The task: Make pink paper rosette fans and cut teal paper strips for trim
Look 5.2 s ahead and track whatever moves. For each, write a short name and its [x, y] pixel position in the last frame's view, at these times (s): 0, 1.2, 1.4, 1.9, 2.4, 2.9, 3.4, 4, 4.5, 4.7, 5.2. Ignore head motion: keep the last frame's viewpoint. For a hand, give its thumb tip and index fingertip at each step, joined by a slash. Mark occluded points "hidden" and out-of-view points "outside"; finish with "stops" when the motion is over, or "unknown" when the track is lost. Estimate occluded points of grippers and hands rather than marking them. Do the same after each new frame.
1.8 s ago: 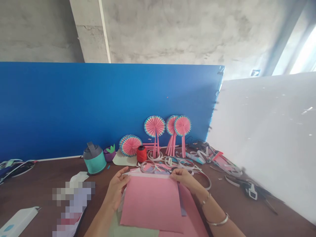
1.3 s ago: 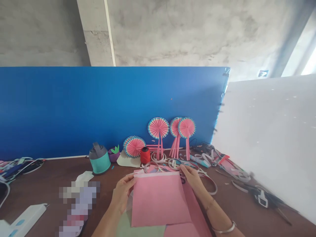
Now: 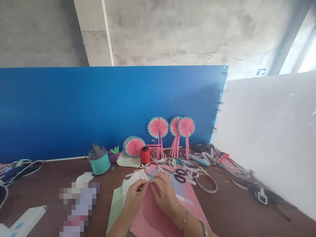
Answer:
pink paper sheet: [156, 215] [155, 216] [156, 216] [155, 216] [156, 216] [156, 216] [155, 193] [152, 199] [154, 207] [155, 209] [155, 214]
white tape backing strip: hidden hidden hidden hidden hidden hidden [177, 164] [174, 158] hidden hidden hidden
left hand: [148, 184]/[151, 186] [148, 186]/[151, 187] [148, 187]/[152, 188] [147, 186]/[152, 188] [147, 186]/[151, 189] [148, 186]/[153, 187] [133, 175]/[135, 176] [131, 175]/[132, 171] [133, 179]/[138, 170] [136, 182]/[141, 175] [143, 194]/[142, 186]
right hand: [154, 184]/[150, 185] [152, 183]/[149, 187] [152, 183]/[149, 186] [152, 182]/[150, 187] [152, 182]/[150, 187] [153, 182]/[151, 185] [190, 160]/[189, 161] [182, 158]/[181, 156] [164, 174]/[161, 169] [163, 175]/[158, 173] [158, 187]/[155, 192]

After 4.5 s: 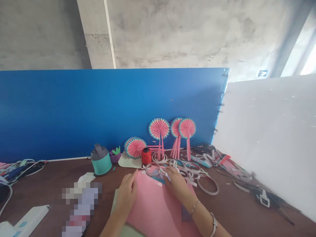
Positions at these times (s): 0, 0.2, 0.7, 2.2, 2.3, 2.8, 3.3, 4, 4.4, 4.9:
pink paper sheet: [155, 207] [156, 210] [156, 215] [165, 213] [165, 214] [168, 213] [163, 211] [162, 216] stops
left hand: [134, 180]/[139, 171] [137, 183]/[142, 176] [144, 195]/[143, 187] [140, 193]/[145, 185] [141, 196]/[148, 195] [143, 206]/[148, 201] [139, 201]/[145, 184] [146, 190]/[150, 187] [155, 199]/[159, 200] [150, 195]/[153, 185]
right hand: [165, 175]/[162, 170] [164, 176]/[159, 174] [159, 188]/[156, 193] [178, 165]/[176, 165] [179, 167]/[176, 167] [170, 187]/[166, 189] [182, 166]/[178, 165] [175, 171]/[173, 171] [158, 187]/[155, 181] [191, 162]/[186, 163]

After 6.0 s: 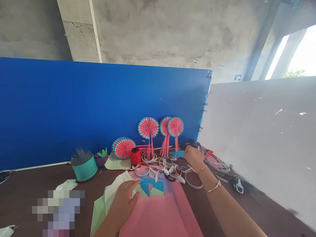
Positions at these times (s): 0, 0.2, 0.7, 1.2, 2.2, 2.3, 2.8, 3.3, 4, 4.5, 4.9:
teal paper strip: [178, 154] [168, 142] [126, 185] [125, 184] [132, 185] [131, 185] [131, 185] [128, 182] [132, 171] [132, 167] [138, 169]
black-handled scissors: [169, 175] [169, 175] [169, 175] [169, 175] hidden hidden [167, 174] [166, 171] [165, 165] [157, 175] [153, 180]
left hand: [137, 192]/[141, 182] [137, 184]/[141, 181] [132, 178]/[134, 178] [129, 177]/[132, 177] [135, 180]/[135, 181] [135, 180]/[135, 180] [134, 179]/[134, 179] [131, 178]/[130, 180] [132, 169]/[132, 174] [132, 166]/[130, 174] [139, 168]/[137, 176]
right hand: [188, 153]/[186, 154] [170, 156]/[167, 156] [164, 169]/[168, 162] unknown

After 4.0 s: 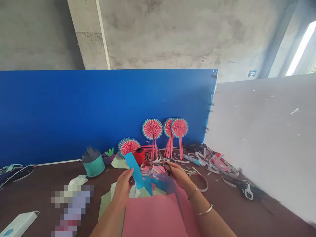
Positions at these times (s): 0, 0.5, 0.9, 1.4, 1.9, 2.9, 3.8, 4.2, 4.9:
black-handled scissors: [166, 166] [157, 175] [154, 179] [153, 181] [151, 183] stops
left hand: [134, 168]/[135, 173] [135, 165]/[133, 173] [141, 168]/[140, 175] [137, 166]/[137, 169] stops
right hand: [164, 166]/[163, 166] [155, 175]/[151, 173] [151, 183]/[147, 175] [149, 184]/[148, 181] [148, 187]/[147, 190] [147, 187]/[145, 187] stops

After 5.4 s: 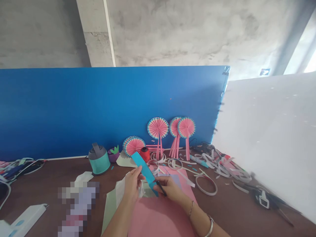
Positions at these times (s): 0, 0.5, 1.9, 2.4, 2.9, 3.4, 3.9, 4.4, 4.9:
teal paper strip: [144, 167] [144, 168] [146, 168] [147, 169] [148, 170] [138, 164] stops
black-handled scissors: [159, 184] [159, 183] [161, 178] [161, 178] [161, 179] [160, 183] stops
right hand: [153, 187]/[150, 188] [153, 187]/[149, 186] [155, 182]/[152, 178] [158, 184]/[155, 176] [159, 185]/[155, 177] [155, 188]/[154, 186] [154, 190]/[152, 189] stops

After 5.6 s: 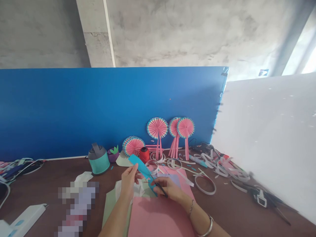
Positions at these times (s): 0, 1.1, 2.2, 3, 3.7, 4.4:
teal paper strip: [140, 166] [141, 167] [140, 166] [139, 165] [145, 168] [146, 169]
left hand: [140, 164]/[139, 169] [140, 164]/[139, 170] [139, 164]/[139, 170] [139, 165]/[138, 172] [145, 167]/[145, 174] [146, 167]/[146, 175]

